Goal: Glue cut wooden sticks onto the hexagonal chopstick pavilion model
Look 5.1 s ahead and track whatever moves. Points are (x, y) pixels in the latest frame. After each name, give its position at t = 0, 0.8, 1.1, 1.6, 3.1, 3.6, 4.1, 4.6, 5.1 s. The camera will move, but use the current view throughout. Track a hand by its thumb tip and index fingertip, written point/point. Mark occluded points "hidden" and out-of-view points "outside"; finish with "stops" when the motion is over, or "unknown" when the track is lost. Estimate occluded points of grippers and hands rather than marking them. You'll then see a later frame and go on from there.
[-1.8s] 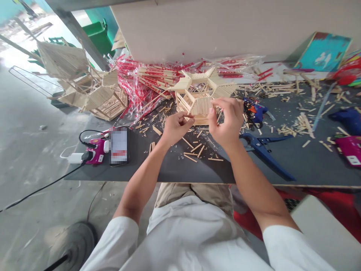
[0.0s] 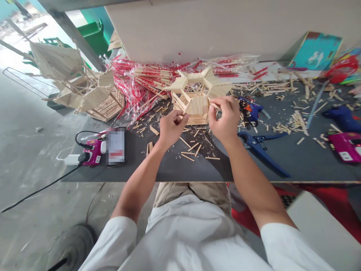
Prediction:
left hand: (188, 115)/(184, 119) (187, 117)/(185, 119) (187, 117)/(185, 118) (187, 122)/(185, 124) (192, 122)/(189, 129) (184, 125)/(186, 127) (189, 120)/(182, 131) (200, 137)/(192, 142) (194, 122)/(189, 122)
right hand: (213, 108)/(210, 103) (192, 120)/(184, 114) (191, 117)/(187, 112) (190, 115)/(186, 112) (223, 102)/(216, 101) (221, 103)/(215, 105) (226, 101)/(218, 101) (232, 100)/(230, 101) (212, 123)/(212, 121)

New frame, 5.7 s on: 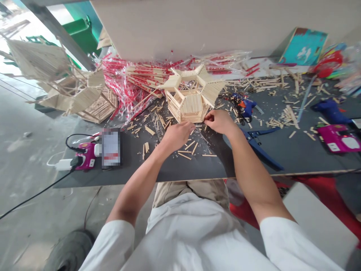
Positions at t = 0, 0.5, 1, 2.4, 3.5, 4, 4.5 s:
left hand: (194, 129)/(196, 131) (211, 153)/(203, 155) (197, 130)/(201, 134) (133, 131)/(138, 126) (149, 131)/(145, 130) (172, 123)/(168, 127) (182, 127)/(180, 130)
right hand: (205, 122)/(205, 122) (207, 123)/(207, 126) (209, 125)/(211, 128) (211, 117)/(211, 118) (213, 109)/(211, 108) (233, 92)/(230, 97) (187, 129)/(184, 125)

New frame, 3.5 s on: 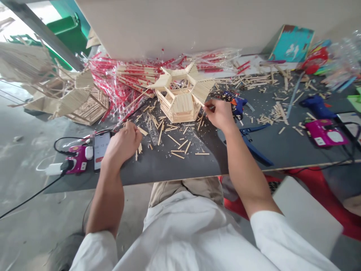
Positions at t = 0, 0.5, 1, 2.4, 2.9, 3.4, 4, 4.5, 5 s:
short cut wooden stick: hidden hidden (173, 125) (174, 121) (171, 116) (171, 118) (170, 120) (170, 122) (171, 123)
left hand: (140, 131)/(137, 131) (162, 123)/(159, 128) (172, 127)/(170, 130) (173, 122)/(174, 125) (170, 117)/(172, 119) (171, 120)/(170, 122) (172, 120)/(171, 125) stops
right hand: (204, 108)/(202, 107) (221, 90)/(220, 96) (177, 129)/(174, 124) (178, 122)/(177, 120) (176, 116)/(174, 116) (174, 121)/(172, 121) (175, 123)/(172, 122) (174, 125)/(174, 124) (173, 126)/(174, 125)

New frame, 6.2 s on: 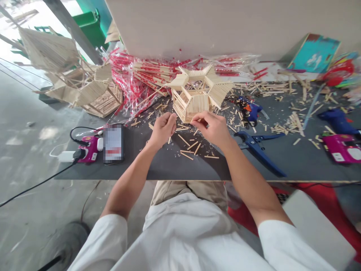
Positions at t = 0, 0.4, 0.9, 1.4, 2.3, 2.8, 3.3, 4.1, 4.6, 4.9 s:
short cut wooden stick: (191, 122) (191, 121) (187, 116) (185, 113) (186, 112) (185, 113) (185, 112) (186, 122) (188, 126) (187, 123)
left hand: (176, 114)/(173, 123) (174, 116)/(173, 111) (183, 117)/(184, 115) (185, 113)/(186, 116) (186, 115)/(187, 117) (186, 116)/(187, 116) (186, 116)/(188, 116) (188, 123)/(185, 125) stops
right hand: (192, 123)/(193, 121) (192, 122)/(193, 121) (192, 115)/(193, 114) (188, 111)/(188, 111) (189, 113)/(188, 110) (189, 113)/(187, 109) (190, 113)/(186, 110) (189, 124)/(185, 123) (216, 112)/(214, 114) (263, 95)/(267, 98)

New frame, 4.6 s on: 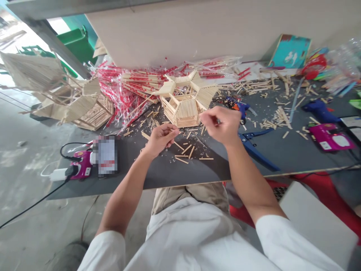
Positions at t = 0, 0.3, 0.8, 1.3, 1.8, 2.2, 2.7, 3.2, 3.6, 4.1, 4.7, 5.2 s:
blue hot glue gun with orange trigger: (240, 106) (240, 106) (235, 102) (230, 97) (224, 91) (206, 99) stops
short cut wooden stick: (179, 131) (177, 128) (175, 125) (176, 124) (178, 125) (177, 123) stops
right hand: (202, 116)/(201, 118) (246, 95)/(251, 97) unknown

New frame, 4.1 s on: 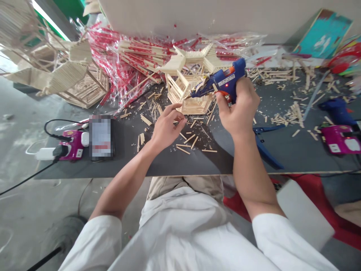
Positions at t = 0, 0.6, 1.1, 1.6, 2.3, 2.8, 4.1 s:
blue hot glue gun with orange trigger: (223, 80) (224, 79) (224, 79) (224, 80) (267, 64) hidden (254, 98)
short cut wooden stick: (183, 105) (183, 105) (183, 105) (183, 105) (186, 119) (189, 120) (189, 122)
left hand: (184, 120)/(184, 121) (184, 120)/(183, 121) (183, 120)/(183, 120) (183, 120)/(183, 120) (186, 122)/(185, 122) (190, 119)/(189, 121) (191, 125)/(186, 128)
right hand: (217, 92)/(224, 86) (217, 93)/(224, 88) (217, 93)/(224, 87) (216, 93)/(224, 88) (238, 80)/(248, 80) unknown

